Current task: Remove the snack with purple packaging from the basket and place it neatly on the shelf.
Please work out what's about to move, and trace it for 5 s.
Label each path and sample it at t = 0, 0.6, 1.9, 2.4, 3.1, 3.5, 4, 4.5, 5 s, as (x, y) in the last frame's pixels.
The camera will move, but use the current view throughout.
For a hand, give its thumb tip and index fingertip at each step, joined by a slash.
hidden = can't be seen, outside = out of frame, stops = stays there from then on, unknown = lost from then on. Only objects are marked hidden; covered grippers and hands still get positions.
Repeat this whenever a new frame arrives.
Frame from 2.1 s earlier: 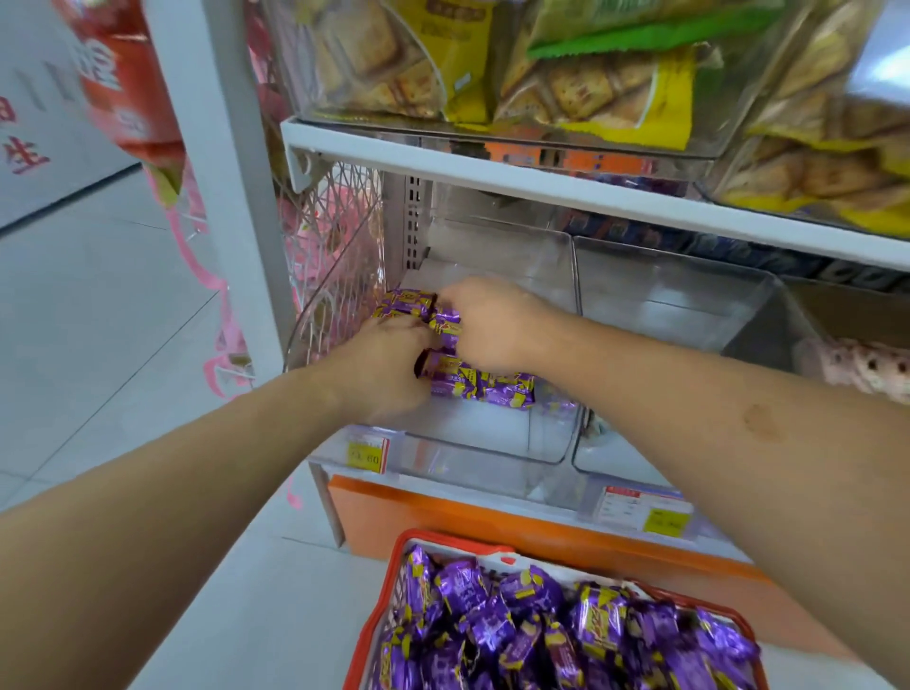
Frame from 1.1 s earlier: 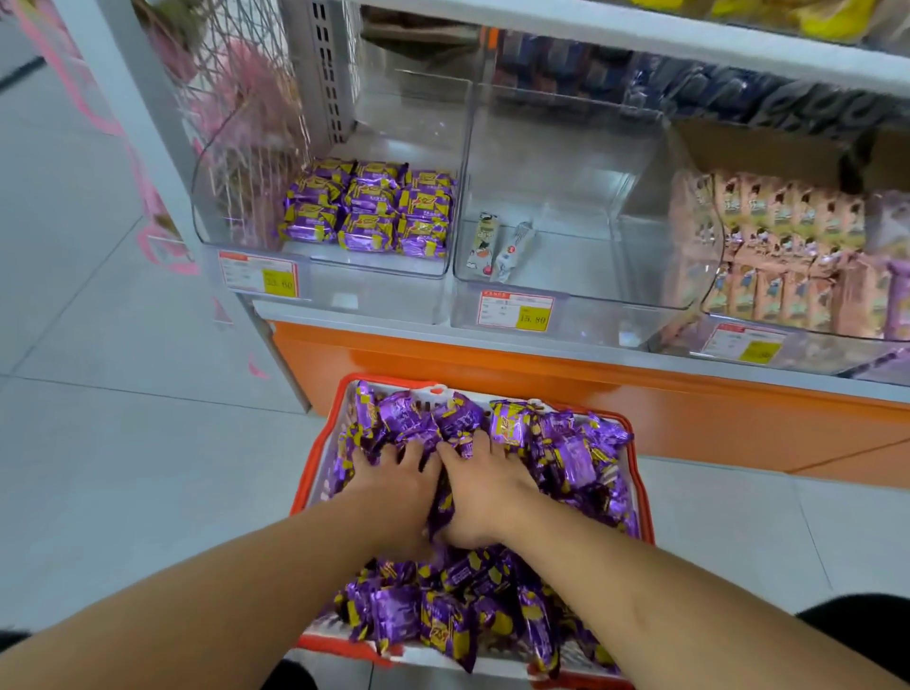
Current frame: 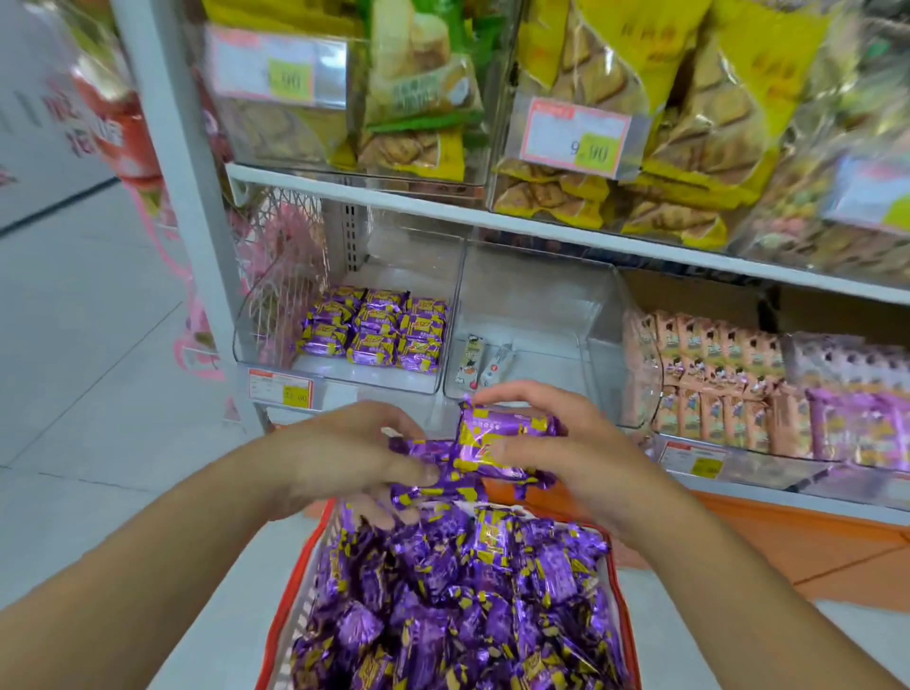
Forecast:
bunch of purple snack packets: (476, 448) (377, 303) (364, 295) (361, 307) (359, 350) (359, 364) (358, 368) (367, 369) (384, 372)
left hand: (440, 485)/(427, 456) (342, 299)/(354, 300) (331, 295)/(317, 279) (324, 307)/(320, 306) (301, 342)/(299, 329) (335, 348)/(319, 362) (351, 354)/(329, 378) (352, 346)/(345, 367) (343, 356)/(354, 353)
right hand: (487, 453)/(475, 400) (384, 281)/(375, 292) (374, 279)/(370, 282) (380, 284)/(382, 255) (381, 351)/(379, 359) (387, 359)/(392, 363) (372, 366)/(376, 362) (387, 337)/(394, 295) (416, 365)/(412, 352)

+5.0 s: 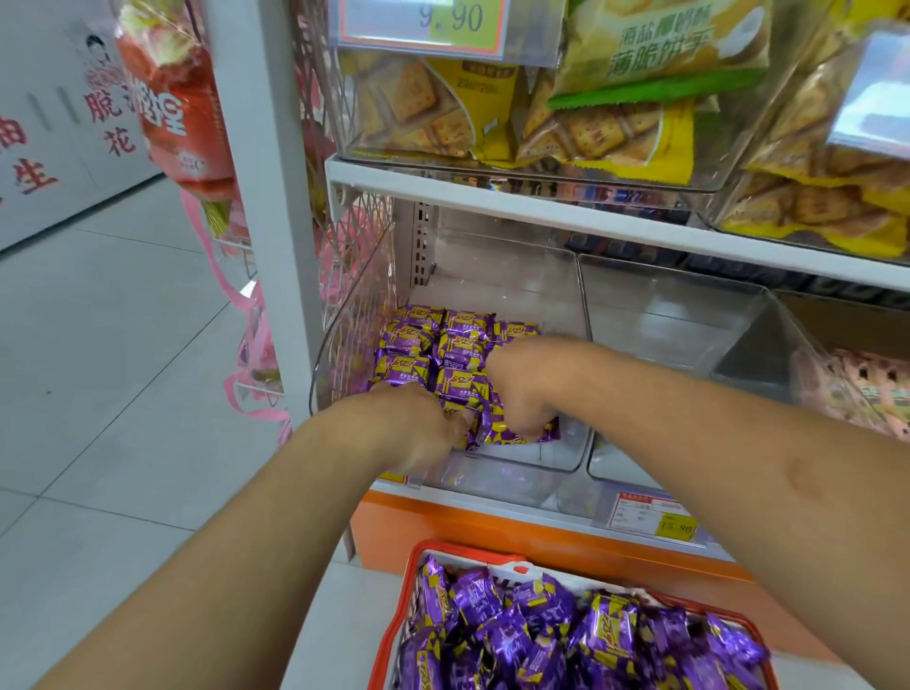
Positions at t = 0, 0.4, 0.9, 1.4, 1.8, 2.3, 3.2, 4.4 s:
bunch of purple snack packets: (479, 424) (480, 431) (481, 429) (470, 410) (471, 417) (467, 419) (460, 423) (460, 423)
left hand: (435, 407)/(442, 399) (459, 409)/(434, 416) (496, 439)/(449, 448) (451, 425)/(469, 408) (471, 415)/(452, 432) (537, 450)/(531, 456) outside/(565, 619) (779, 595)/(781, 540)
right hand: (530, 423)/(530, 408) (521, 434)/(524, 423) (513, 437)/(506, 407) (500, 422)/(494, 400) (503, 433)/(481, 369) (598, 468)/(575, 466) outside/(655, 626) outside/(785, 462)

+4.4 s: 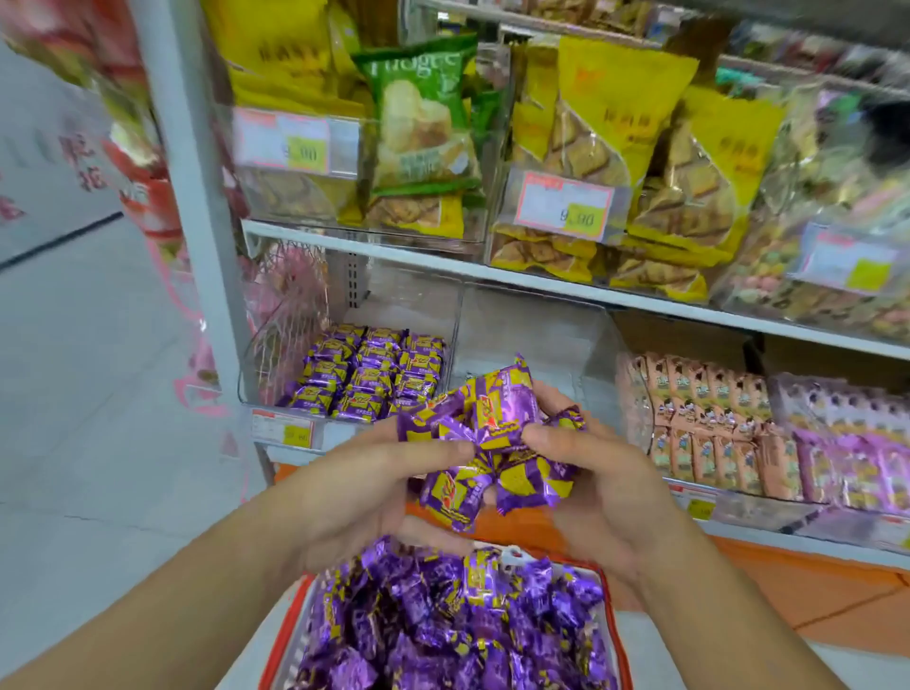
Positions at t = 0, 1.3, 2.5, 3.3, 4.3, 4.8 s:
bunch of purple snack packets: (488, 444) (365, 352) (334, 375) (327, 388) (344, 402) (343, 401)
left hand: (473, 459)/(491, 437) (349, 347)/(334, 368) (296, 366)/(318, 356) (310, 381)/(324, 375) (307, 397)/(305, 405) (295, 386)/(315, 394)
right hand: (515, 444)/(490, 391) (381, 331)/(388, 330) (329, 380)/(362, 369) (321, 383)/(335, 387) (333, 401)/(347, 406) (323, 406)/(330, 404)

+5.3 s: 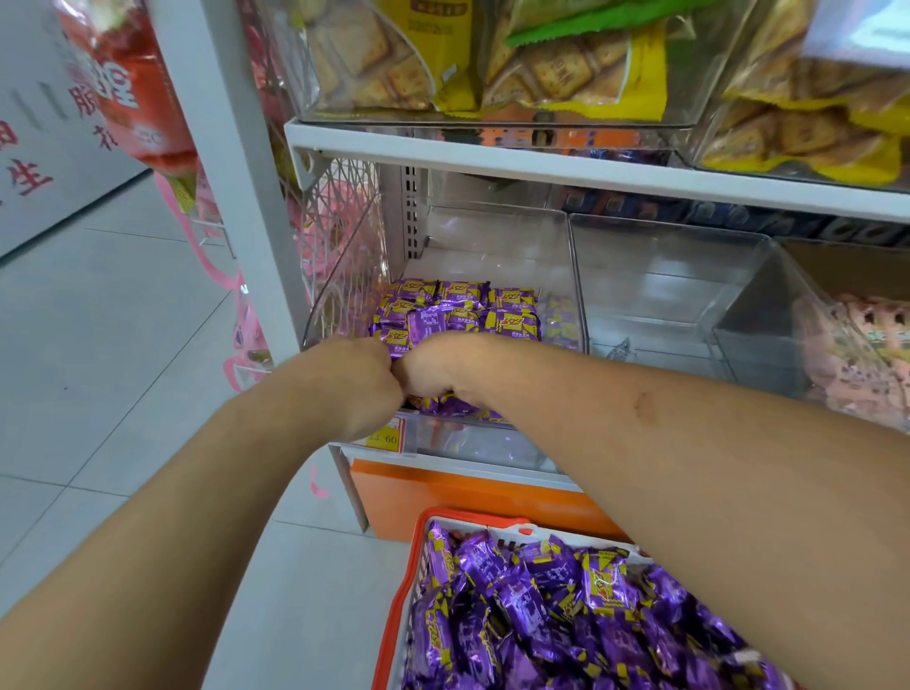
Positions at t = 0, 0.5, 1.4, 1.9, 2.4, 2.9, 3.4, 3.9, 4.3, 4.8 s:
bunch of purple snack packets: (429, 398) (452, 389) (438, 375) (439, 388) (440, 381) (459, 388) (476, 352) (465, 319) (471, 347) (487, 409)
left hand: (389, 373)/(377, 395) (393, 389)/(392, 404) (406, 359)/(425, 357) (401, 379)/(401, 397) (430, 398)/(407, 411) (426, 384)/(415, 396) (439, 343)/(449, 323) (445, 318)/(439, 321) (421, 356)/(450, 354) (470, 396)/(465, 408)
right hand: (410, 384)/(412, 400) (448, 378)/(473, 363) (458, 353)/(473, 361) (469, 402)/(468, 406) (468, 390)/(472, 388) (498, 360)/(493, 340) (507, 341)/(459, 331) (480, 308)/(492, 310) (485, 370)/(499, 339) (511, 415)/(507, 403)

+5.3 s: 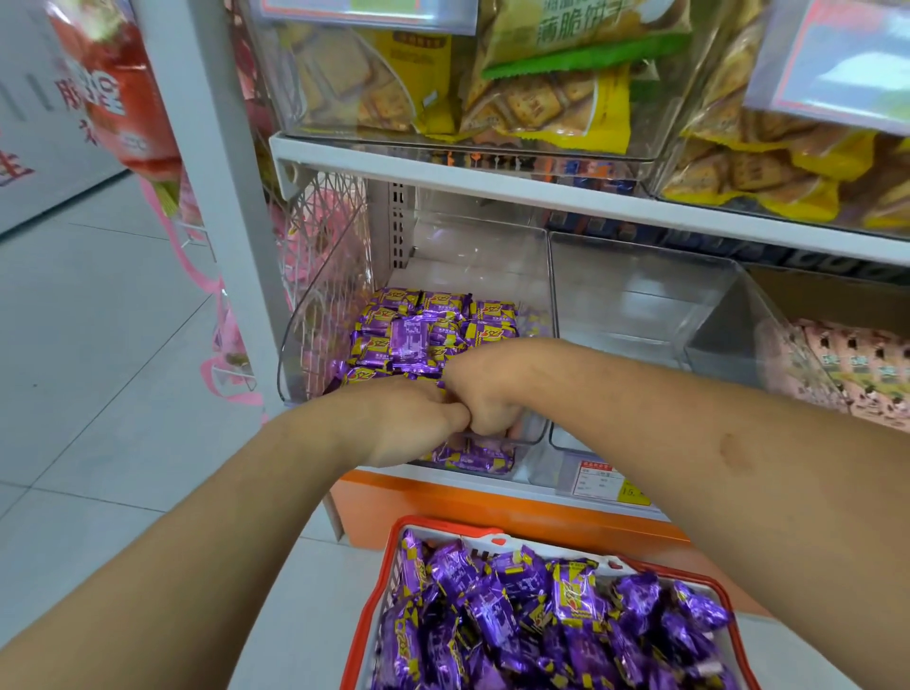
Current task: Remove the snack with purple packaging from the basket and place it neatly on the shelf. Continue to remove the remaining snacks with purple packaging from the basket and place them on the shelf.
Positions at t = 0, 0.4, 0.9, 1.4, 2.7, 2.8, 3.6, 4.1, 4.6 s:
purple snack packet: (408, 339) (421, 345) (431, 340) (421, 305) (392, 289) stops
left hand: (467, 417)/(438, 438) (399, 375)/(423, 323) (409, 327)/(409, 341) (402, 310)/(406, 312) (438, 379)/(452, 366) (477, 473)/(487, 460) outside/(560, 675) outside/(582, 672) outside
right hand: (482, 432)/(486, 433) (484, 369)/(485, 367) (478, 357)/(461, 330) (447, 326)/(441, 291) (502, 356)/(462, 350) (552, 445)/(511, 451) outside/(580, 645) outside/(626, 619) outside/(606, 635)

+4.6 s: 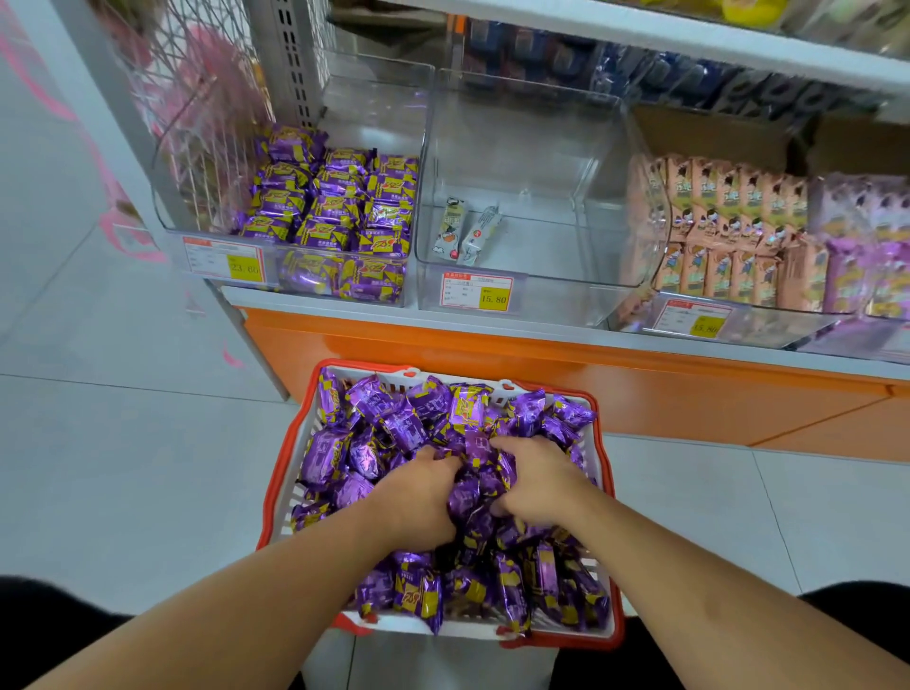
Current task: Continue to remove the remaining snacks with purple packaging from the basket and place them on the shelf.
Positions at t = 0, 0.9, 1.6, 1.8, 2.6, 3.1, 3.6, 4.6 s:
bunch of purple snack packets: (479, 487) (452, 380) (313, 168) (311, 193) (326, 133) (322, 148) (328, 149) (317, 166)
left hand: (457, 531)/(460, 484) (451, 372)/(452, 352) (295, 190)/(296, 185) (291, 211)/(290, 199) (312, 118)/(301, 147) (280, 167)/(303, 159) (321, 174)/(326, 129) (291, 182)/(308, 179)
right hand: (493, 512)/(491, 433) (498, 388)/(484, 343) (330, 200)/(335, 182) (340, 205)/(344, 200) (337, 159)/(314, 75) (351, 150)/(350, 127) (346, 142)/(342, 145) (351, 192)/(346, 155)

